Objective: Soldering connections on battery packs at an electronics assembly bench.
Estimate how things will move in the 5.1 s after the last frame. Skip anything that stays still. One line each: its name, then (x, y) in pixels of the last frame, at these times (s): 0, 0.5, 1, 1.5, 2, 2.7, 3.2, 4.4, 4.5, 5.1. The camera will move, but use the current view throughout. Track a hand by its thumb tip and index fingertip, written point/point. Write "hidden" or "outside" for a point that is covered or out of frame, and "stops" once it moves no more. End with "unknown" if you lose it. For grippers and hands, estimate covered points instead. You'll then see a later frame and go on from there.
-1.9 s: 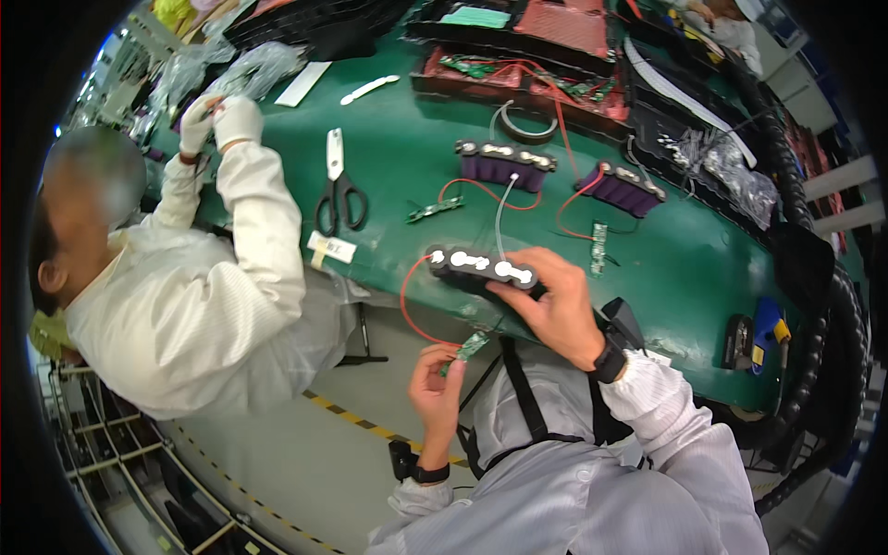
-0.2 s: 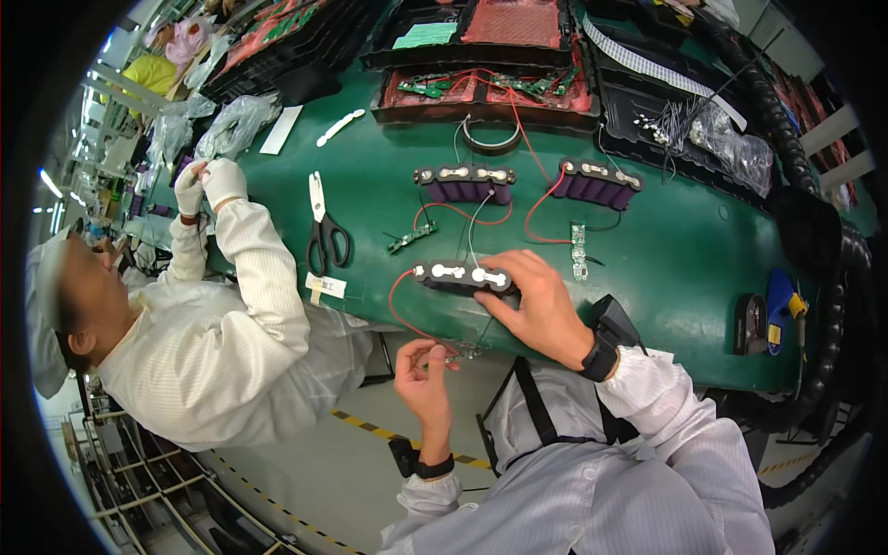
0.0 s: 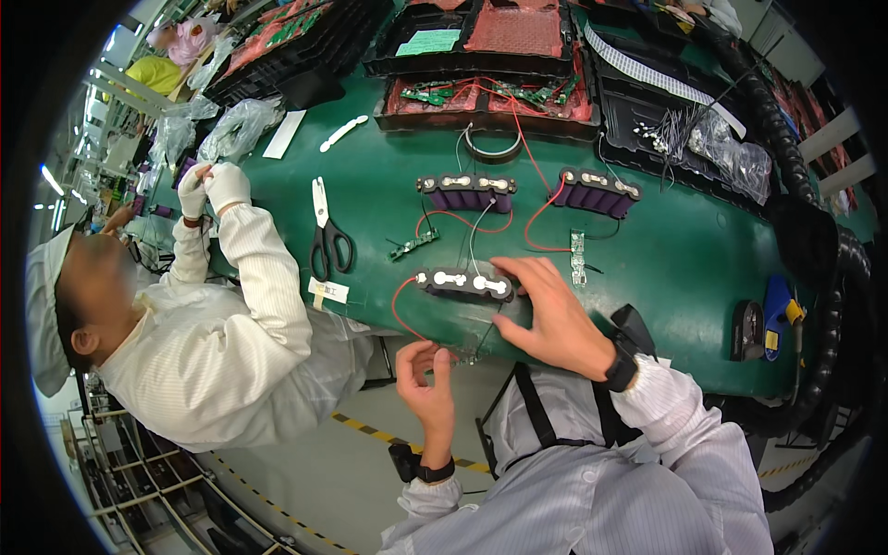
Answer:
purple battery pack with wired circuit board: (465, 284) (465, 284) (465, 284) (465, 284) (465, 284) (465, 284) (465, 284) (464, 284) (462, 283) (432, 273)
purple battery pack with wired circuit board: (466, 191) (466, 191) (466, 191) (462, 190) (537, 55) (710, 243) (707, 282) (711, 273) stops
purple battery pack with wired circuit board: (598, 193) (598, 193) (598, 193) (598, 193) (598, 193) (598, 193) (598, 193) (601, 193) (599, 193) (559, 161)
left hand: (440, 351)/(430, 344) (491, 357)/(471, 346) (545, 351)/(540, 339) (529, 353)/(525, 341) (532, 345)/(531, 335) (542, 330)/(542, 320) (545, 325)/(544, 313) (522, 299)/(523, 275) (518, 299)/(521, 275) (485, 289)/(488, 266)
right hand: (504, 316)/(500, 265) (603, 196)/(602, 151) (514, 209)/(512, 176) (486, 196)/(494, 179) (583, 91)/(594, 61) (728, 265)/(739, 247) (720, 301)/(731, 285) (620, 206)/(627, 178) (619, 204)/(626, 179) (587, 185)/(599, 156)

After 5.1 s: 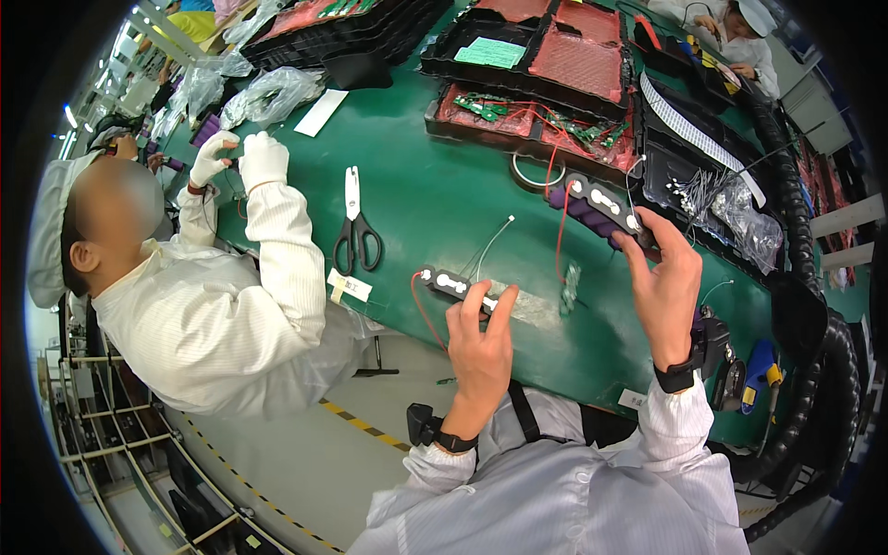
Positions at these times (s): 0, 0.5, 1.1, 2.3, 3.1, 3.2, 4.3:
purple battery pack with wired circuit board: (458, 289) (432, 292) stops
purple battery pack with wired circuit board: (706, 330) (706, 330) (706, 330) (696, 340) (653, 273) (634, 263) (599, 226)
purple battery pack with wired circuit board: (604, 212) (503, 181) (468, 176) stops
left hand: (503, 310)/(512, 291) (481, 306)/(488, 277) (477, 304)/(482, 279) (650, 347)/(669, 315) (575, 340)/(573, 310) (566, 340)/(564, 312) (541, 304)/(539, 266)
right hand: (620, 236)/(637, 212) (528, 198)/(535, 171) (486, 189)/(491, 164) (697, 356)/(708, 348) (664, 291)/(676, 274) (648, 279)/(657, 262) (606, 238)/(617, 220)

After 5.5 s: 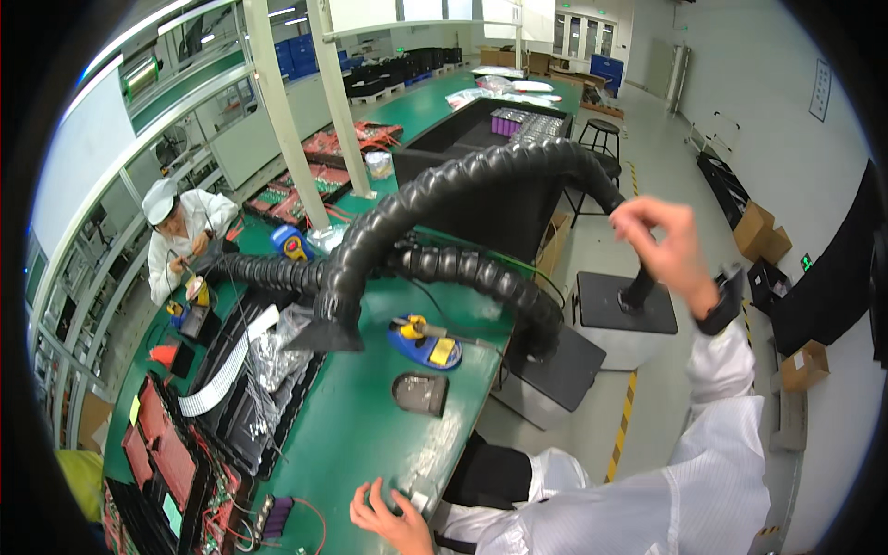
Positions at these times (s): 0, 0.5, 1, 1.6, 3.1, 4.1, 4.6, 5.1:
purple battery pack without wires: hidden (537, 154) (537, 154) (538, 156) hidden hidden (396, 506) (373, 485)
left hand: (395, 500)/(379, 485) (387, 504)/(370, 497) (390, 500)/(376, 491) (389, 499)/(375, 491) (403, 497)/(385, 484) (390, 490)/(370, 480) (416, 506)/(384, 485) (386, 496)/(369, 492)
right hand: (619, 222)/(616, 220) (548, 148)/(549, 140) (544, 161)/(539, 143) (541, 165)/(540, 150) unknown

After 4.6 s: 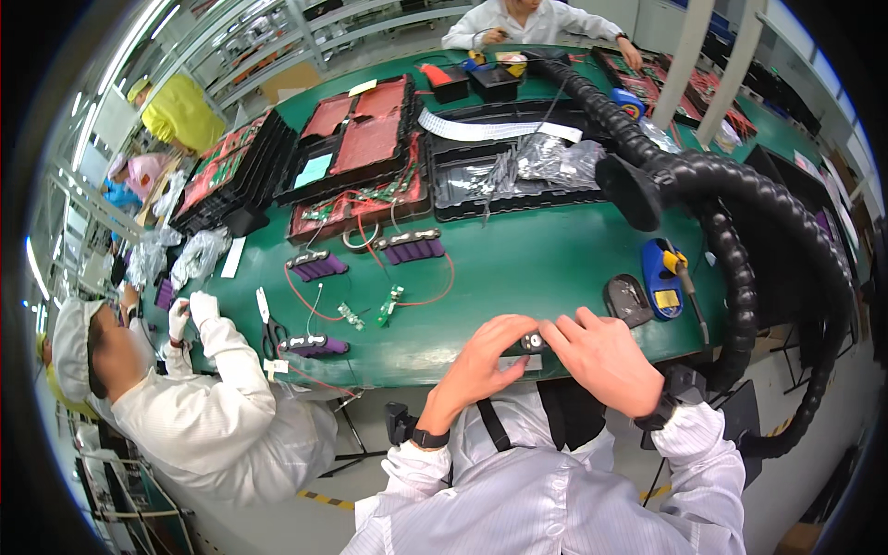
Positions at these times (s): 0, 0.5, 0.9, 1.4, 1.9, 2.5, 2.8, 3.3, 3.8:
purple battery pack without wires: (531, 343) (525, 316) (524, 325) (526, 326) (525, 322) (527, 318) (529, 319) (540, 305) (541, 276)
left hand: (525, 360)/(532, 320) (509, 329)/(503, 312) (510, 335)/(504, 316) (512, 336)/(509, 316) (494, 317)/(509, 312) (499, 316)/(511, 304) (518, 323)/(512, 299) (537, 311)/(528, 295) (538, 283)/(528, 263)
right hand: (568, 355)/(556, 332) (540, 325)/(541, 280) (538, 336)/(542, 315) (541, 336)/(544, 316) (541, 336)/(541, 316) (554, 341)/(557, 290) (511, 236)/(508, 216) (478, 218)/(481, 208) (491, 209)/(488, 187)

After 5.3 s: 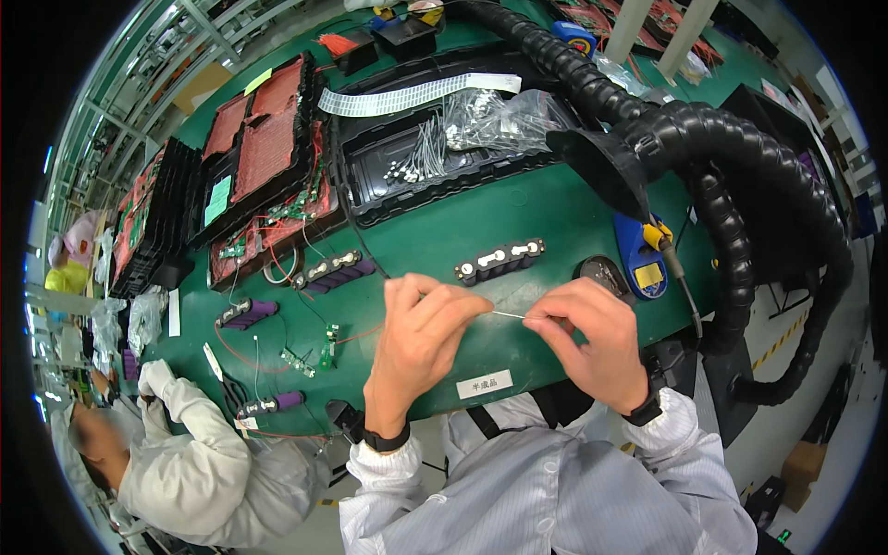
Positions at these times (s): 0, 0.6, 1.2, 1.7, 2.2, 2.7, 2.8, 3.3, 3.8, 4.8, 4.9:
purple battery pack without wires: (499, 261) (497, 261) (526, 263) (522, 256) (518, 251) (506, 258) (515, 254) (526, 244) stops
soldering iron: (673, 261) (673, 261) (673, 261) (673, 261) (673, 261) (673, 261) (673, 261) (673, 261) (705, 297) (574, 273) (566, 271)
solder wire in black sleeve: (387, 277) (383, 248) (415, 214) (416, 237) (409, 249) (417, 254) (428, 247) (420, 243) (416, 244) (410, 252) (412, 253)
left hand: (473, 314)/(480, 309) (446, 273)/(446, 268) (480, 236)/(476, 230) (476, 272)/(472, 269) (465, 284)/(462, 282) (482, 291)/(478, 285) (485, 287)/(481, 282) (464, 281)/(461, 281) (458, 284)/(456, 282) (473, 284)/(472, 276) (473, 285)/(471, 278)
right hand: (531, 322)/(538, 312) (515, 269)/(521, 220) (530, 286)/(547, 273) (558, 259)/(551, 235) (524, 268)/(508, 253) (525, 267)/(508, 254) (536, 269)/(518, 251) (669, 281)/(668, 270) (691, 289)/(695, 276) (543, 296)/(560, 265) (542, 293)/(555, 266)

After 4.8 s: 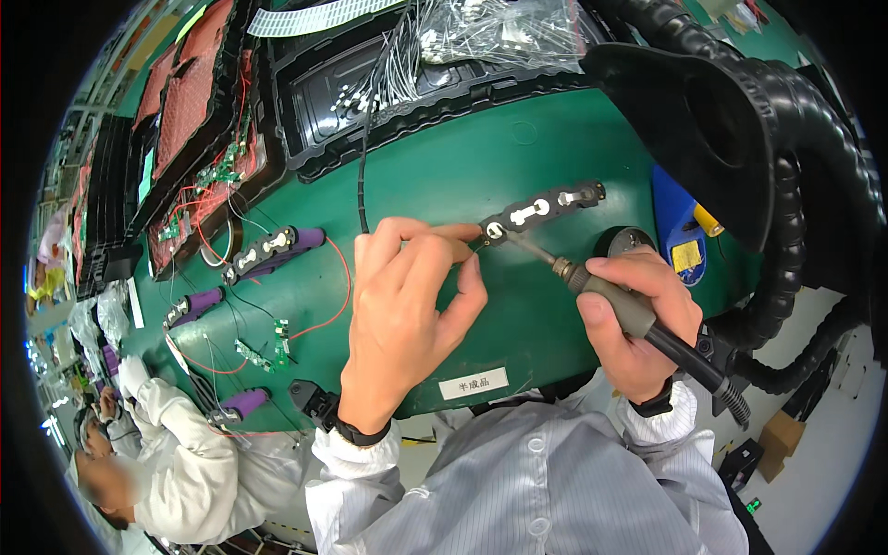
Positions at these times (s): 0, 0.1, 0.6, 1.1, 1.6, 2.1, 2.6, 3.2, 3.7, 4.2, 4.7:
soldering iron: (627, 311) (615, 301) (605, 303) (604, 308) (605, 303) (604, 309) (610, 309) (640, 313) (661, 298) (705, 362) (665, 317)
solder wire in black sleeve: (365, 229) (368, 230) (368, 229) (368, 225) (367, 220) (369, 219) (369, 218) (369, 214) (383, 205) stops
left hand: (460, 266)/(458, 261) (460, 268)/(458, 266) (459, 269)/(456, 268) (466, 265)/(462, 263) (462, 262)/(463, 256) (466, 261)/(470, 252) (465, 259)/(470, 249) (460, 257)/(466, 247) (479, 241)/(487, 229) (454, 215)/(453, 217) (470, 219)/(463, 213)
right hand: (563, 304)/(595, 265) (561, 296)/(587, 262) (559, 298)/(586, 264) (557, 299)/(586, 269) (557, 295)/(583, 265) (554, 299)/(579, 268) (556, 299)/(584, 267) (585, 305)/(618, 268) (610, 285)/(644, 254) (692, 347)/(705, 327) (632, 317)/(629, 302)

